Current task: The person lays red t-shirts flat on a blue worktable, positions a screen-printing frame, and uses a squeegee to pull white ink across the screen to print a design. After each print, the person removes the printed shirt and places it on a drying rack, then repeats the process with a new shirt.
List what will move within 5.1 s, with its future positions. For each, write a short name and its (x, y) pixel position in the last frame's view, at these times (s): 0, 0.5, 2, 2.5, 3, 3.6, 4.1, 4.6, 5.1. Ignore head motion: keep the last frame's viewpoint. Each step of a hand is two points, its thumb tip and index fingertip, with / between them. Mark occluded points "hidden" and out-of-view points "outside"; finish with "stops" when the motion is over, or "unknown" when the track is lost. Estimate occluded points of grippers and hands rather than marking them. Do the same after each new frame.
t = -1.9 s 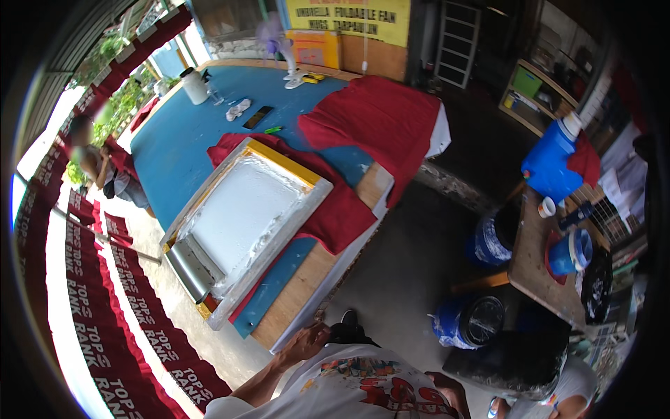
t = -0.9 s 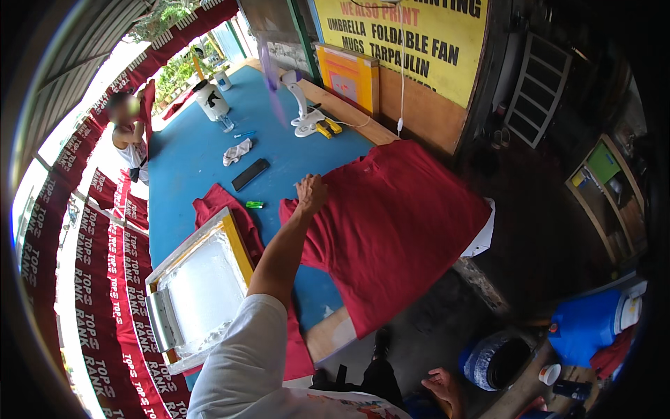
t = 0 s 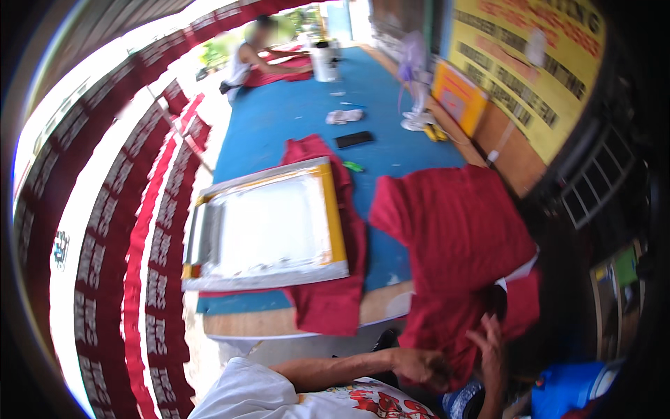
red t-shirt: (455, 330) (281, 393) (162, 183) (188, 136) (201, 111) (262, 96) (287, 141) (283, 134) (281, 137)
left hand: (444, 382)/(442, 382) (238, 397)/(243, 401) (149, 147)/(152, 150) (181, 106)/(182, 106) (198, 84)/(201, 85) (272, 44)/(274, 46) (321, 93)/(320, 92) (270, 108)/(274, 102) (245, 118)/(246, 116)
right hand: (464, 357)/(471, 335) (309, 408)/(311, 395) (168, 214)/(174, 215) (193, 154)/(195, 156) (185, 128)/(184, 135) (274, 72)/(270, 80) (331, 128)/(331, 137) (259, 153)/(263, 153) (233, 179)/(224, 187)

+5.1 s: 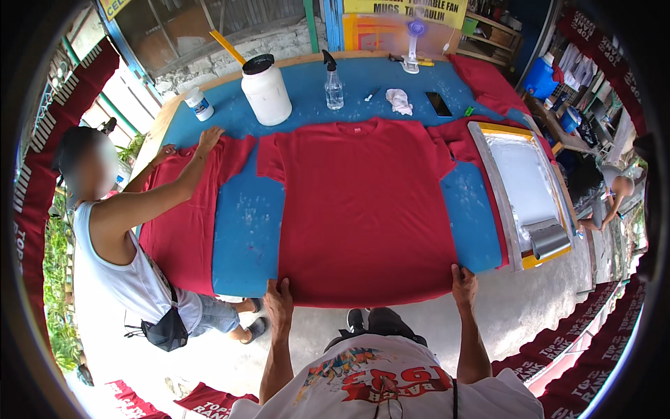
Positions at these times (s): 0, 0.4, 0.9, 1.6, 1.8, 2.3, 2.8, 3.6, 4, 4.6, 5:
red t-shirt: (363, 207) (364, 203) (360, 207) (364, 197) (374, 199) stops
metal squeegee: (548, 238) (548, 238) (548, 238) (548, 238) (548, 238) (548, 238) (548, 238) (548, 238) (534, 238) (552, 225) (545, 247)
left hand: (285, 281)/(276, 281) (339, 273)/(331, 254) (353, 165)/(328, 145) (346, 224)/(328, 200) (327, 266)/(307, 243) (348, 188)/(342, 172) (526, 157)/(512, 145) (553, 237)/(550, 217) (527, 258)/(536, 237) (545, 233)/(552, 221) (540, 257)/(549, 239)
right hand: (453, 264)/(461, 279) (388, 265)/(404, 239) (355, 169)/(378, 148) (354, 228)/(384, 201) (369, 272)/(404, 239) (362, 270)/(370, 244) (524, 263)/(536, 241) (573, 242)/(579, 229) (553, 255)/(561, 227) stops

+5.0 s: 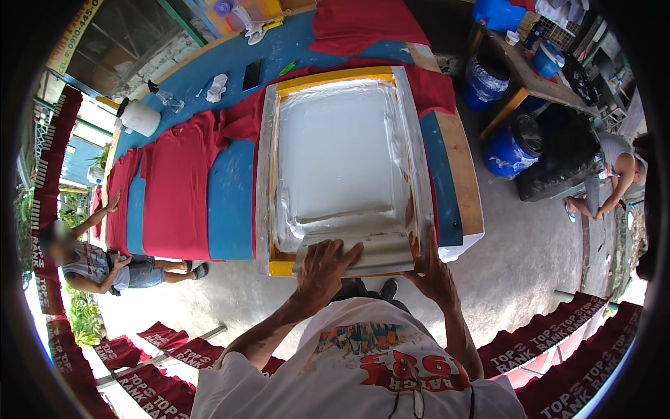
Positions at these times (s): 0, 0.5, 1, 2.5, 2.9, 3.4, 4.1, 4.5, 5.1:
metal squeegee: (354, 255) (347, 129) (331, 92) (347, 89) (363, 108) (342, 215) (346, 250) (347, 209) (343, 109)
left hand: (337, 267)/(360, 244) (329, 139)/(346, 121) (305, 103)/(327, 85) (327, 98)/(343, 82) (331, 105)/(362, 100) (315, 210)/(348, 207) (319, 258)/(342, 238) (331, 219)/(348, 200) (312, 118)/(336, 100)

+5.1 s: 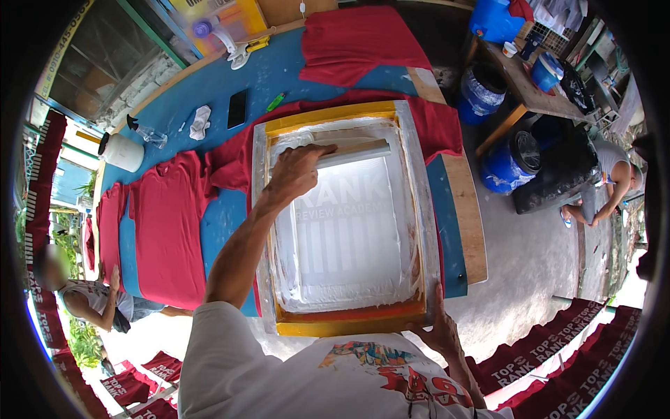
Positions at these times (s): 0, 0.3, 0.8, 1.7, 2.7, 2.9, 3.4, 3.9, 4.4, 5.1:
metal squeegee: (341, 153) (338, 135) (349, 224) (355, 296) (325, 154) (337, 211) (351, 283) (340, 141) (351, 263) (355, 296)
left hand: (308, 167)/(333, 145) (309, 147)/(334, 129) (322, 236)/(345, 218) (339, 306)/(357, 290) (301, 169)/(319, 148) (313, 226)/(332, 208) (325, 291)/(346, 270) (313, 156)/(334, 136) (324, 274)/(348, 256) (339, 319)/(355, 295)
right hand: (406, 329)/(442, 284) (407, 328)/(442, 283) (409, 322)/(442, 279) (409, 315)/(441, 272) (409, 322)/(441, 279) (409, 322)/(441, 278) (409, 319)/(442, 276) (407, 323)/(444, 279) (408, 321)/(445, 277) (412, 317)/(446, 274)

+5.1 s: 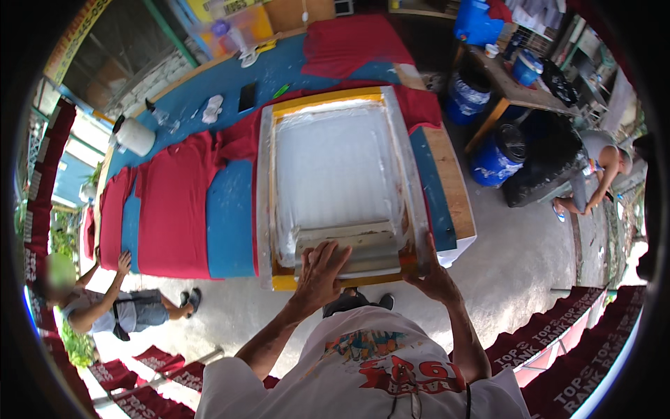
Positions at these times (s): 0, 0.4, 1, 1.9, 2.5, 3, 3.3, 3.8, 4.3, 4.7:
screen-printing frame: (340, 186) (340, 185) (340, 185) (348, 187) (327, 169) (235, 230) (197, 230) (198, 215) stops
metal squeegee: (348, 251) (229, 273) stops
left hand: (333, 279)/(347, 250) (317, 277)/(317, 242) (261, 257)/(254, 254) (251, 240)/(259, 251) (211, 239)/(226, 246) (162, 295)/(176, 298) (144, 290)/(156, 296) (147, 258)/(155, 264) stops
right hand: (404, 277)/(434, 233) (423, 319)/(417, 329) (429, 311)/(426, 316) (458, 225)/(449, 237) (436, 248)/(429, 251) (298, 307)/(299, 305) (232, 282)/(241, 281) (216, 264)/(223, 263) (220, 263)/(231, 261) (223, 267)/(230, 265)

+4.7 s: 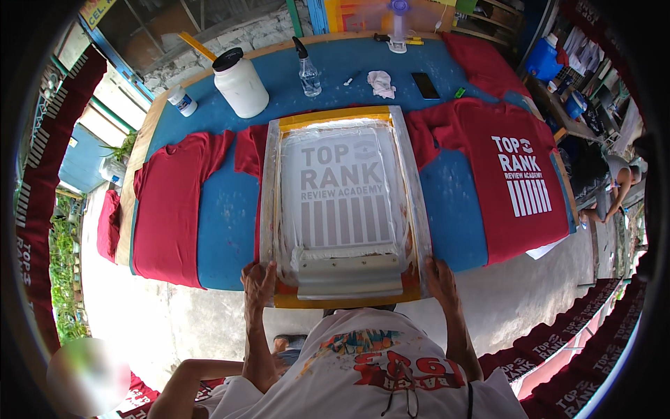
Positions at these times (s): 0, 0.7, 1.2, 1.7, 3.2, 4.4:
metal squeegee: (350, 277) (350, 277) (350, 275) (350, 272) (326, 143) (338, 138)
left hand: (274, 264)/(267, 271) (309, 278)/(288, 250) (344, 284)/(360, 264) (349, 276)/(364, 259) (318, 142)/(335, 127) (332, 137)/(348, 125)
right hand: (428, 262)/(431, 259) (427, 261)/(433, 256) (428, 260)/(435, 253) (414, 275)/(433, 249) (407, 296)/(437, 258) (406, 294)/(438, 258)

